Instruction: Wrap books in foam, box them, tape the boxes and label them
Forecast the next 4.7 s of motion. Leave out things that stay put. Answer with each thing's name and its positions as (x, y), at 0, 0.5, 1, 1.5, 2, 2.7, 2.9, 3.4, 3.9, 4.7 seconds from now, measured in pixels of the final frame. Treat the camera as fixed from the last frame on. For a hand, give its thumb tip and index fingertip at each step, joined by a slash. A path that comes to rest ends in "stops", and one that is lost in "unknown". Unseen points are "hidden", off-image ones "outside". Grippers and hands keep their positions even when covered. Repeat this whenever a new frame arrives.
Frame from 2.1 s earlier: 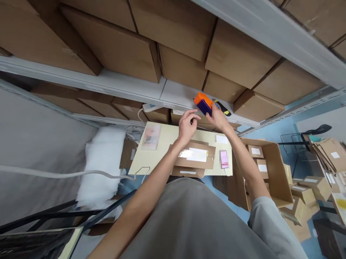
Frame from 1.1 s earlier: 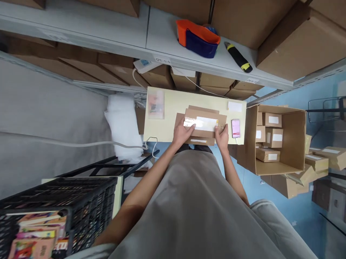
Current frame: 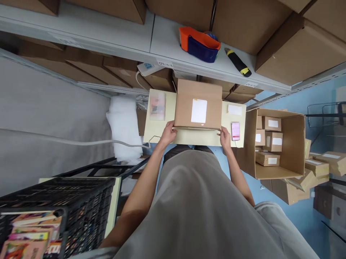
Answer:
small brown cardboard box: (198, 106) (198, 114) (194, 113) stops
foam-wrapped pink book: (157, 105) (157, 105) (157, 105) (157, 105) (157, 105) (157, 105) (157, 105) (157, 104) (145, 90) (197, 106)
left hand: (177, 130)/(178, 123) (176, 111)/(178, 107) (167, 114)/(172, 114) (170, 108)/(164, 100) (164, 114)/(164, 111) (154, 108)/(164, 110) (162, 108)/(161, 104) (163, 106)/(150, 107) (146, 97)/(144, 99) (191, 114)/(188, 112)
right hand: (221, 129)/(216, 125) (221, 117)/(218, 117) (223, 122)/(218, 120) (210, 116)/(218, 111) (224, 118)/(224, 121) (198, 127)/(204, 123) (181, 132)/(186, 127) (187, 123)/(190, 121) (200, 125)/(200, 124) (214, 111)/(212, 115)

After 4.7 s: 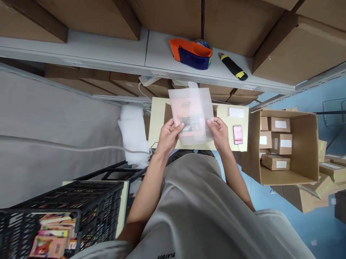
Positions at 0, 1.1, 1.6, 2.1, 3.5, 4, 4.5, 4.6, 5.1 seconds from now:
small brown cardboard box: (169, 114) (169, 114) (169, 114) (169, 114) (188, 122) (187, 121) (185, 120) (184, 121) (144, 136)
foam-wrapped pink book: (191, 115) (182, 115) (195, 124) (194, 125) (195, 117) hidden hidden hidden hidden
left hand: (185, 124)/(183, 120) (186, 121)/(177, 105) (188, 123)/(192, 122) (190, 125)/(193, 122) (181, 119)/(180, 107) (179, 118)/(176, 114) (177, 118)/(177, 114) (177, 117)/(177, 115) (174, 87)/(176, 85)
right hand: (208, 119)/(208, 123) (197, 122)/(191, 119) (201, 122)/(197, 121) (200, 125)/(200, 124) (208, 128)/(219, 112) (212, 119)/(212, 120) (211, 118)/(213, 121) (210, 118)/(213, 120) (204, 77)/(208, 73)

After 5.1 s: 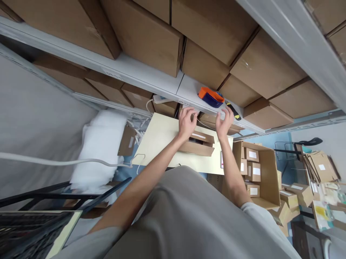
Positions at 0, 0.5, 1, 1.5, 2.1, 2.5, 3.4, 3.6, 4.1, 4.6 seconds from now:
orange and blue tape dispenser: (211, 98) (205, 99) (195, 126) (190, 134) (196, 136) (197, 137) (203, 147) (202, 140) (201, 139) (205, 138)
small brown cardboard box: (198, 142) (198, 142) (198, 142) (198, 142) (198, 142) (198, 142) (198, 142) (198, 142) (198, 142) (178, 135)
left hand: (195, 116)/(197, 115) (193, 117)/(195, 117) (188, 138)/(187, 137) (177, 140)/(175, 130) (182, 146)/(185, 142) (180, 143)/(183, 141) (169, 135)/(166, 136) (171, 134)/(169, 134) (172, 134)/(168, 137) (174, 134)/(171, 136)
right hand: (217, 115)/(218, 112) (204, 107)/(208, 103) (190, 137)/(189, 128) (189, 144)/(188, 138) (198, 144)/(195, 141) (198, 145)/(195, 141) (200, 150)/(209, 152) (201, 144)/(210, 146) (198, 142)/(207, 144) (202, 141)/(213, 143)

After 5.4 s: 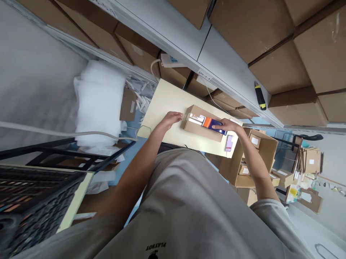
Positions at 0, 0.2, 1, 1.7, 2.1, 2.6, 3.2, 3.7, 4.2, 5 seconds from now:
orange and blue tape dispenser: (215, 125) (215, 125) (232, 132) (232, 136) (227, 132) (247, 94) (242, 80) stops
small brown cardboard box: (202, 123) (204, 123) (211, 127) (208, 126) (205, 125) (208, 126) (208, 126) (206, 124) (206, 125) (204, 117)
left hand: (187, 116)/(183, 115) (189, 117)/(185, 114) (196, 115)/(188, 107) (199, 116)/(191, 107) (197, 115)/(189, 106) (240, 100)/(243, 92) (203, 101)/(205, 92) (203, 122)/(191, 111) (192, 116)/(188, 113) (179, 117)/(180, 112)
right hand: (210, 128)/(219, 130) (209, 129)/(219, 130) (226, 136)/(232, 139) (227, 137)/(231, 139) (225, 135)/(227, 135) (244, 101)/(248, 97) (244, 93)/(250, 83) (216, 128)/(223, 127) (225, 131)/(222, 128) (217, 133)/(215, 130)

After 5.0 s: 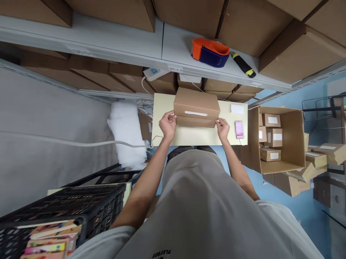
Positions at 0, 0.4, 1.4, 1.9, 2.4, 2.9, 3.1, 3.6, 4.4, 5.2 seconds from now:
orange and blue tape dispenser: (210, 53) (210, 53) (207, 51) (218, 120) (222, 134) (228, 141) (232, 143) (233, 144) (221, 136) (218, 126)
small brown cardboard box: (196, 108) (187, 112) stops
left hand: (174, 117)/(174, 112) (167, 126)/(168, 124) (163, 93)/(167, 89) (216, 132)/(213, 131) (217, 143)/(212, 137) (223, 148)/(221, 143) (227, 151)/(225, 147) (227, 153)/(225, 149) (207, 138)/(207, 139) (190, 128)/(190, 128)
right hand: (217, 119)/(215, 118) (207, 129)/(205, 130) (209, 61)/(216, 49) (217, 128)/(212, 123) (220, 142)/(216, 137) (228, 145)/(223, 141) (232, 145)/(226, 143) (233, 145)/(228, 144) (224, 141)/(225, 137) (219, 130)/(221, 127)

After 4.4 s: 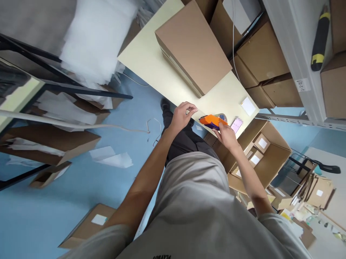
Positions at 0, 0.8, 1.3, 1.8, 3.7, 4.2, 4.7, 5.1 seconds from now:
orange and blue tape dispenser: (214, 122) (218, 112) (212, 112) (194, 112) (220, 123) (212, 100) (212, 111) (212, 120)
small brown cardboard box: (193, 49) (193, 49) (193, 49) (211, 48) (204, 74) (202, 73) (210, 65) (209, 68)
left hand: (199, 109)/(196, 111) (186, 84)/(186, 86) (187, 80)/(182, 73) (196, 76)/(190, 65) (200, 80)/(192, 62) (197, 78)/(194, 61) (209, 91)/(206, 73) (207, 95)/(207, 78)
right hand: (212, 129)/(216, 127) (215, 115)/(219, 115) (209, 115)/(213, 116) (197, 118)/(196, 117) (222, 128)/(223, 124) (221, 106)/(218, 100) unknown

